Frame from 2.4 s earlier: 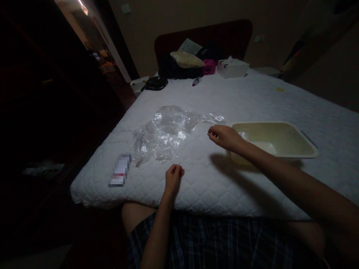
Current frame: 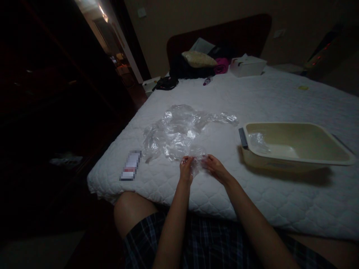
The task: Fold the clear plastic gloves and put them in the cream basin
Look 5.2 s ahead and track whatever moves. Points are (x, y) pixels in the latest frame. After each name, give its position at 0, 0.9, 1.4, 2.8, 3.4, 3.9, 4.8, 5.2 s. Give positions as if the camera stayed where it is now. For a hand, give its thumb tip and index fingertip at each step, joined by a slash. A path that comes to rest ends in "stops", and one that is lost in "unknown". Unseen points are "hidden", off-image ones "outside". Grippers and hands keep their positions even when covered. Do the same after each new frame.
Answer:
clear plastic glove: (197, 162) (212, 163) (213, 164) (206, 175) (206, 180) (208, 179) (211, 182) (211, 181)
left hand: (193, 157)/(190, 158) (193, 159)/(197, 157) (202, 167)/(202, 163) (195, 157)/(197, 164) (193, 157)/(200, 157) (197, 159)/(204, 162) (196, 160)/(199, 161) (194, 160)/(195, 158)
right hand: (207, 160)/(204, 157) (227, 154)/(229, 161) (227, 154)/(229, 155) (214, 162)/(210, 161) (220, 159)/(213, 163) (218, 162)/(212, 159) (221, 158)/(218, 158) (218, 157)/(214, 154)

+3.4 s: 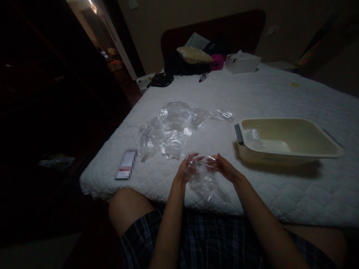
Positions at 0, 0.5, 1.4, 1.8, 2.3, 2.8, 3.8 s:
clear plastic glove: (203, 176) (205, 176) (208, 179) stops
left hand: (190, 154)/(196, 154) (193, 156)/(201, 159) (193, 157)/(196, 158) (190, 157)/(192, 155) (192, 157)/(190, 154) (192, 159)/(190, 158) (194, 163)/(191, 153)
right hand: (217, 155)/(209, 160) (214, 159)/(209, 156) (217, 154)/(214, 155) (214, 153)/(211, 151) (213, 153)/(220, 153) (213, 154)/(216, 155) (213, 155)/(211, 149)

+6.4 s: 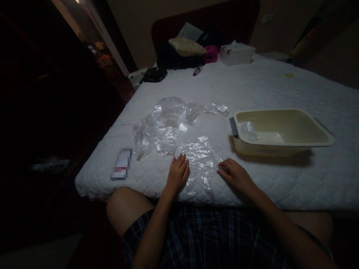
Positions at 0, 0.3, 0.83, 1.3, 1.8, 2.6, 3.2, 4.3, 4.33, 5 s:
right hand: (220, 171)/(218, 168) (218, 175)/(215, 173) (219, 172)/(215, 171) (213, 174)/(214, 171) (222, 173)/(215, 168) (222, 175)/(217, 170) (221, 182)/(225, 174) (225, 185)/(221, 180) (225, 183)/(221, 178) (219, 162)/(215, 161)

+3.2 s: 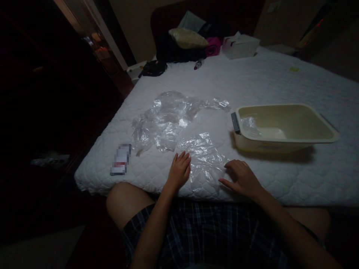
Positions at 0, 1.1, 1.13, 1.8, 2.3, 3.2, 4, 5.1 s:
left hand: (189, 166)/(193, 159) (189, 166)/(193, 159) (189, 166)/(193, 159) (188, 166)/(194, 159) (188, 167)/(194, 158) (188, 166)/(193, 158) (245, 175)/(243, 173) (205, 157)/(205, 153)
right hand: (221, 179)/(225, 170) (225, 181)/(221, 176) (225, 179)/(222, 174) (219, 158)/(216, 157) (194, 153)/(192, 155) (231, 151)/(229, 150) (242, 149)/(239, 149) (221, 158)/(219, 154)

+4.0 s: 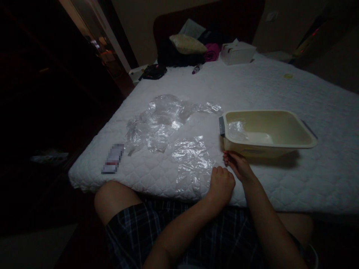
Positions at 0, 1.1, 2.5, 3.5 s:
left hand: (229, 178)/(228, 177) (192, 159)/(192, 155) (187, 161)/(190, 158) (172, 148)/(172, 150)
right hand: (228, 153)/(225, 152) (207, 161)/(206, 157) (207, 162)/(205, 162) (202, 147)/(203, 149)

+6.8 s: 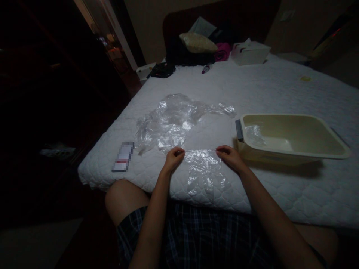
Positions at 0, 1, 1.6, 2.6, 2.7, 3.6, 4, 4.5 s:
left hand: (185, 154)/(184, 152) (188, 162)/(187, 165) (189, 162)/(187, 164) (190, 164)/(188, 164) (190, 164)/(187, 163) (187, 165)/(187, 164) (187, 166)/(188, 165) (187, 166)/(189, 166)
right hand: (217, 152)/(217, 150) (220, 160)/(222, 165) (217, 161)/(218, 163) (218, 160)/(217, 159) (218, 160)/(217, 160) (220, 164)/(218, 163) (220, 165)/(217, 165) (222, 161)/(219, 164)

